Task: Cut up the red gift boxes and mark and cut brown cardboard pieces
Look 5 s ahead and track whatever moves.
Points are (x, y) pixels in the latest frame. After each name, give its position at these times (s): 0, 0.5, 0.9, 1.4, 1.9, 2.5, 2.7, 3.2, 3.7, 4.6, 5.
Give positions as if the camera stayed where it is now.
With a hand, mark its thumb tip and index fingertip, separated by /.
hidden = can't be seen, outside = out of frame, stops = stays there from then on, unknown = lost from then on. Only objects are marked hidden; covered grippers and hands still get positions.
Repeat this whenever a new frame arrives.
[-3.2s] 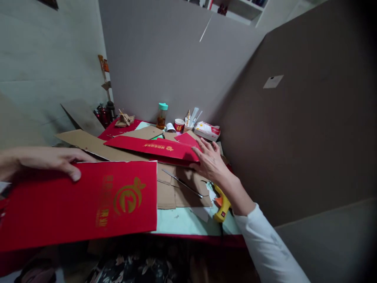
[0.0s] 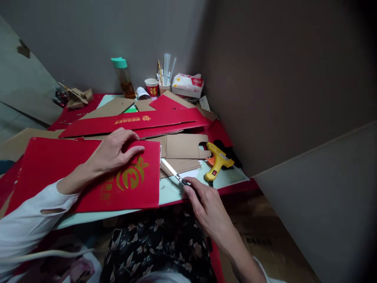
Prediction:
utility knife: (180, 178) (178, 190) (191, 191) (173, 199) (169, 214) (167, 214) (168, 216) (162, 220) (148, 223) (128, 225) (120, 229)
left hand: (146, 147)/(138, 142) (146, 148)/(137, 140) (142, 145)/(135, 140) (149, 151)/(140, 143) (150, 159)/(160, 153) (154, 185)/(171, 164) (155, 185)/(171, 164) unknown
right hand: (187, 186)/(180, 184) (187, 200)/(179, 192) (200, 203)/(190, 193) (185, 212)/(171, 196) (174, 220)/(168, 222) (168, 216)/(168, 233) (169, 218)/(170, 236) (163, 221)/(166, 240) (150, 224)/(152, 244) (130, 226)/(130, 247) (123, 228)/(119, 250)

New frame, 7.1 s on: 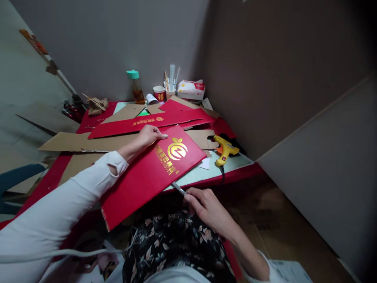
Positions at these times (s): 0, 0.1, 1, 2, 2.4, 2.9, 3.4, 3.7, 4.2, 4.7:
utility knife: (183, 193) (186, 189) (182, 188) (168, 199) (159, 214) (149, 220) (139, 229) (132, 237) (126, 243) (126, 248)
left hand: (165, 133)/(161, 136) (167, 133)/(163, 135) (170, 163)/(179, 152) unknown
right hand: (185, 194)/(186, 208) (189, 190)/(189, 202) (182, 188)/(184, 199) (169, 199)/(169, 212) (160, 216)/(162, 232) (150, 221)/(151, 239) (141, 231)/(143, 249) (135, 240)/(135, 259) (128, 249)/(129, 268) (129, 250)/(132, 269)

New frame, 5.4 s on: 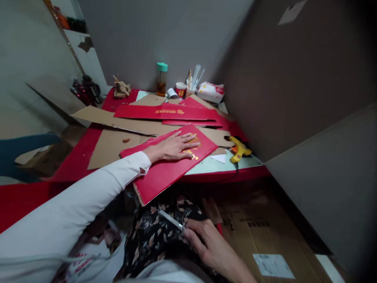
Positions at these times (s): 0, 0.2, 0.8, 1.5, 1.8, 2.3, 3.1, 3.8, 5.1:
utility knife: (178, 226) (210, 192) (216, 128) (198, 122) (197, 121) (198, 123) (209, 119) (192, 130) (186, 135)
left hand: (195, 156)/(200, 145) (195, 161)/(203, 151) (215, 125)/(215, 127) (199, 118)/(200, 123) (199, 119)/(201, 124) (200, 119)/(202, 125) (204, 133)/(206, 134) (174, 174)/(196, 161) unknown
right hand: (186, 228)/(190, 244) (212, 198)/(212, 212) (215, 124)/(208, 129) (200, 116)/(194, 132) (200, 116)/(198, 134) (199, 119)/(198, 134) (209, 115)/(207, 125) (194, 133)/(188, 133) (186, 137)/(194, 140)

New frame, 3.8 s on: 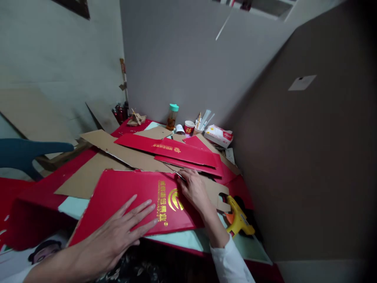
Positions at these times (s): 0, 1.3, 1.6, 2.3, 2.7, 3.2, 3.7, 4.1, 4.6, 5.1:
red cardboard panel with large gold logo: (135, 204) (130, 212) (145, 187) (162, 159) (168, 159) (176, 132) (141, 218) (154, 228) (162, 158) (161, 180)
utility knife: (178, 175) (164, 183) (184, 160) (197, 159) (199, 162) (201, 163) (201, 185) (198, 191) (214, 170) (213, 155)
brown cardboard panel with torn white edge: hidden hidden hidden (162, 213) (152, 158) stops
right hand: (179, 179)/(174, 177) (161, 186)/(171, 190) (173, 169)/(182, 173) (187, 154)/(187, 162) (184, 161)/(192, 157) (186, 156)/(188, 155) (183, 183)/(185, 181) (180, 195)/(182, 189) (187, 167)/(186, 166) (187, 155)/(188, 154)

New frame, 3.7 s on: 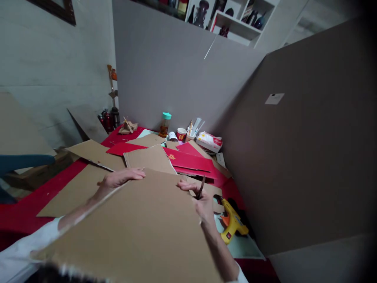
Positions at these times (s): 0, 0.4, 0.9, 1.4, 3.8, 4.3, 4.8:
red cardboard panel with large gold logo: (141, 232) (156, 242) (160, 166) (159, 187) (156, 166) stops
utility knife: (200, 191) (197, 197) (213, 176) (210, 163) hidden hidden hidden
small cardboard boat model with stick mast: (128, 127) (128, 127) (128, 127) (128, 127) (127, 126) (125, 126) (143, 136)
right hand: (183, 191)/(184, 189) (180, 203)/(182, 197) (188, 176)/(186, 174) (186, 164)/(186, 162) (127, 130)/(130, 128) (127, 126)/(131, 124) unknown

